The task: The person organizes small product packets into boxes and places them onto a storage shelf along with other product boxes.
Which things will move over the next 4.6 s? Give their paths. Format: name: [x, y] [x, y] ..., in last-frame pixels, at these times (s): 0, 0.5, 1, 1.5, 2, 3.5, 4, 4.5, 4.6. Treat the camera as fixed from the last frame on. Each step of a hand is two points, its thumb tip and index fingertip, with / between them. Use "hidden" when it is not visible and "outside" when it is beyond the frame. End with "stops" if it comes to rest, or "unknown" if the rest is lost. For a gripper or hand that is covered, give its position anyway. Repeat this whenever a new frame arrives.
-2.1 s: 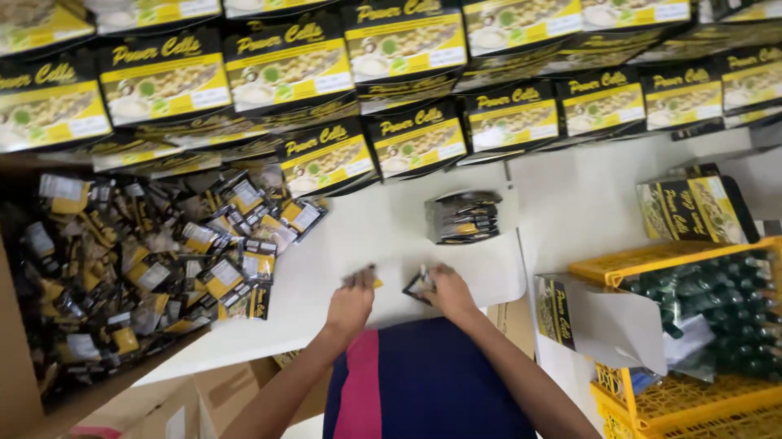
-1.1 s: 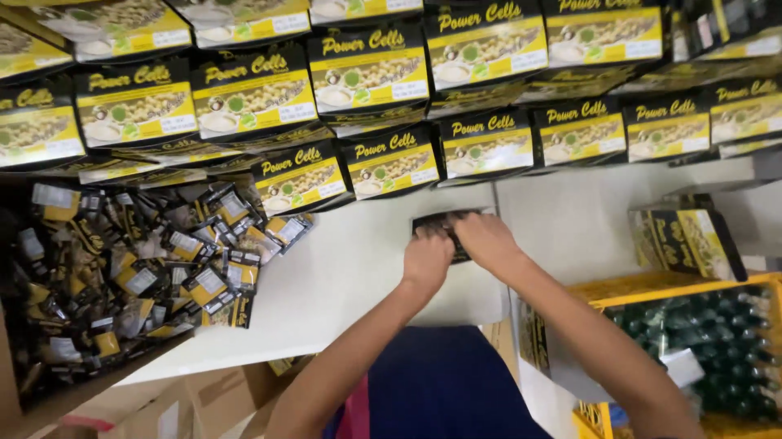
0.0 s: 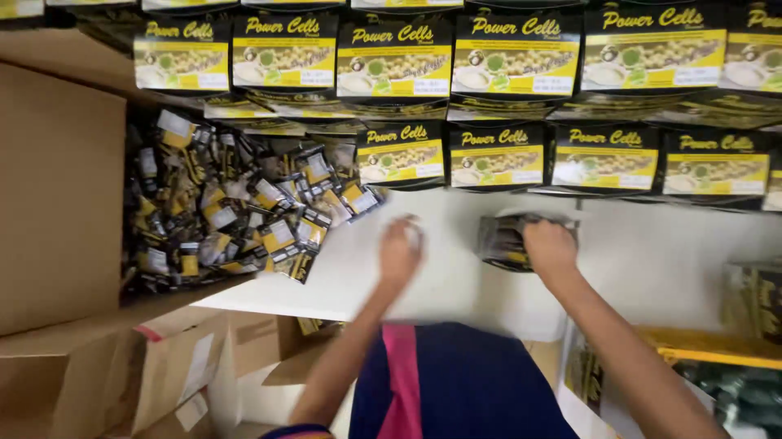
black and yellow Power Cells box: [519, 241] [502, 242] [521, 255] [514, 255] [497, 256] [497, 261] [485, 263] [489, 285] [487, 283]
single black and yellow packet: hidden hidden [404, 242] [414, 274] [490, 256] [502, 264] [496, 278] stops
left hand: [421, 232]/[413, 219] [473, 251]/[462, 215] [411, 244]/[412, 239] [400, 287]/[404, 284] [460, 298]/[445, 266] [462, 277]/[455, 244] [459, 257]/[451, 242] [453, 248]/[472, 255] [449, 247]/[468, 253]
right hand: [530, 236]/[529, 238] [468, 273]/[502, 226] [485, 281]/[522, 240] [475, 330]/[485, 301] [526, 287]/[509, 260] [466, 308]/[491, 249] [523, 281]/[532, 260] [480, 290]/[485, 265] [476, 288]/[483, 260]

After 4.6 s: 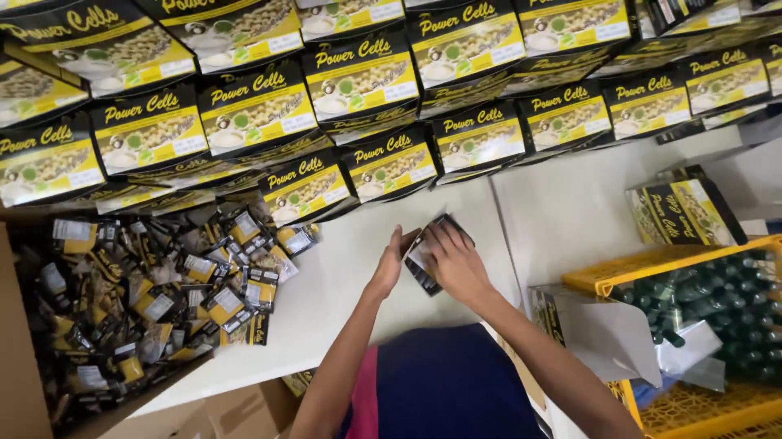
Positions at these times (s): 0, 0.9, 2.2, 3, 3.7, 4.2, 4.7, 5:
black and yellow Power Cells box: [437, 254] [431, 246] [433, 237] [428, 246] [420, 245] [418, 242] [416, 232] [415, 234]
left hand: [397, 228]/[420, 231] [378, 237]/[388, 224] [398, 230]/[405, 216] [431, 282]/[395, 218] [408, 260]/[410, 236] [409, 256]/[392, 219] [413, 256]/[391, 226] [403, 251]/[393, 227]
right hand: [428, 260]/[428, 233] [458, 254]/[453, 227] [483, 236]/[469, 220] [437, 213]/[432, 217] [406, 246]/[423, 210] [402, 245]/[427, 207] [406, 246]/[431, 210] [399, 240]/[413, 209]

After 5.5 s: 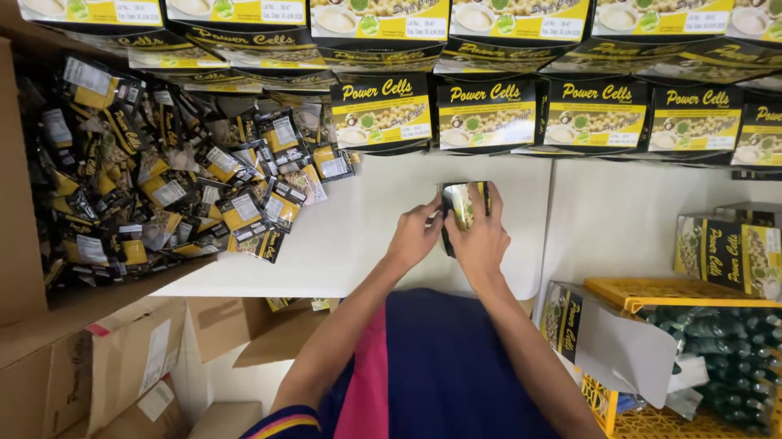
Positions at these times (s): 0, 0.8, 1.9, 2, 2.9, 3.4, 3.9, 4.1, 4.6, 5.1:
left hand: [439, 216]/[440, 192] [434, 208]/[439, 194] [442, 224]/[438, 222] [441, 224]/[439, 220] [443, 214]/[439, 210] stops
right hand: [449, 214]/[470, 186] [443, 213]/[451, 185] [449, 246]/[460, 216] stops

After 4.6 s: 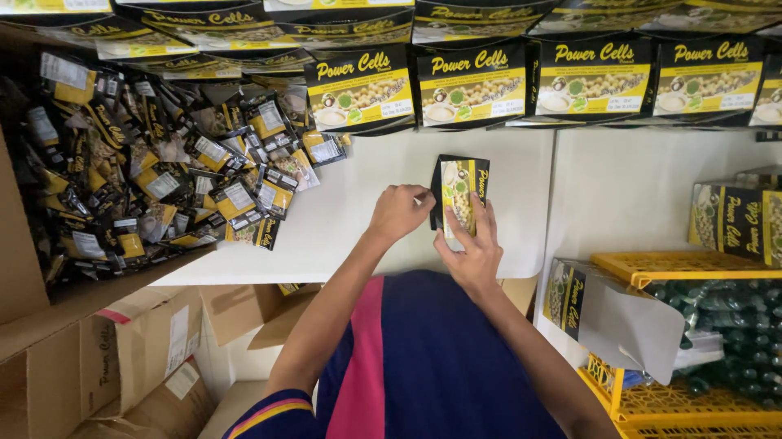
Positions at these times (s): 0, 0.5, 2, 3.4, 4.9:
black and yellow Power Cells box: [461, 195] [462, 195] [441, 232] [445, 232] [459, 231]
left hand: [431, 199]/[429, 198] [432, 196]/[428, 197] [437, 271]/[416, 214] [400, 223]/[401, 211] [416, 220]/[418, 213]
right hand: [442, 232]/[448, 209] [439, 233]/[445, 209] [446, 235]/[446, 204] [411, 256]/[418, 220] [423, 244]/[424, 216]

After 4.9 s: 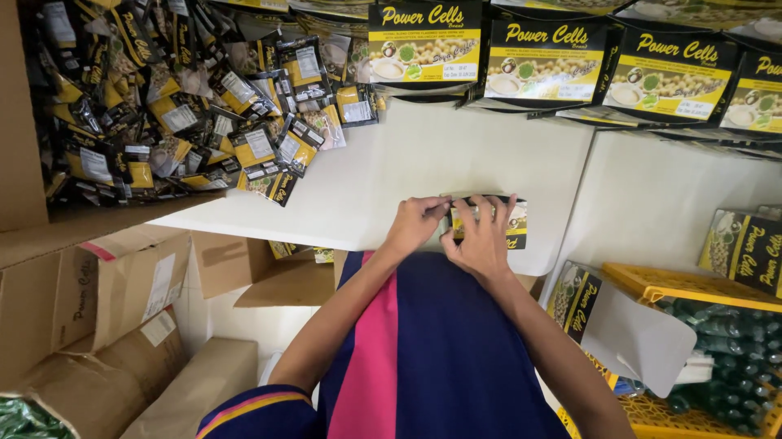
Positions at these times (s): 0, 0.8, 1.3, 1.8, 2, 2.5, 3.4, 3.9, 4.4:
black and yellow Power Cells box: [489, 223] [494, 216] [498, 225] [501, 229] [510, 228] [515, 219] [495, 223] [486, 264] [522, 252]
left hand: [445, 205]/[447, 197] [449, 210]/[453, 203] [484, 217]/[476, 199] [482, 213]/[473, 200] [468, 218]/[471, 204] [479, 216]/[482, 207] [477, 223]/[473, 220] [447, 285]/[447, 217] [482, 247]/[508, 167]
right hand: [451, 230]/[458, 201] [458, 219]/[467, 206] [517, 217]/[525, 207] [517, 211]/[530, 198] [547, 210]/[568, 197] [500, 212]/[541, 205] [499, 218]/[531, 207] [452, 288]/[469, 252] [504, 306]/[557, 283]

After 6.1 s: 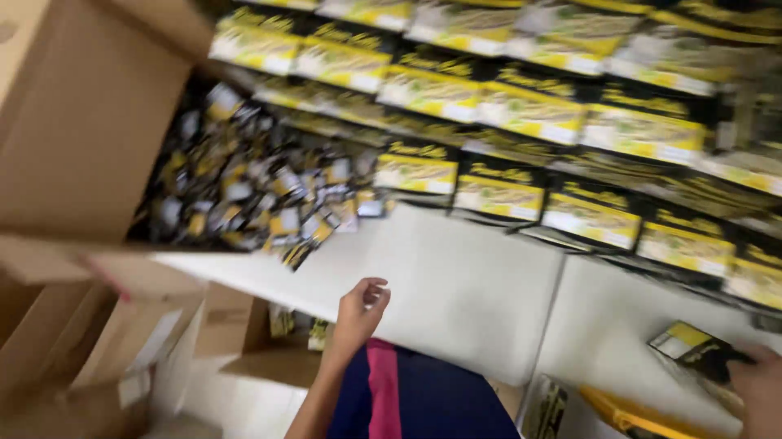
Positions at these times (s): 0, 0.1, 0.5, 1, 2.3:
open empty Power Cells box: hidden hidden [520, 268] [380, 185] [380, 185]
heap of black and yellow packets: [287, 201] [287, 201] [276, 190] [281, 203] [302, 190]
left hand: [388, 290]/[384, 281] [369, 282]/[363, 271] [311, 202]/[267, 182] [324, 263]/[318, 230] [323, 221]/[318, 186]

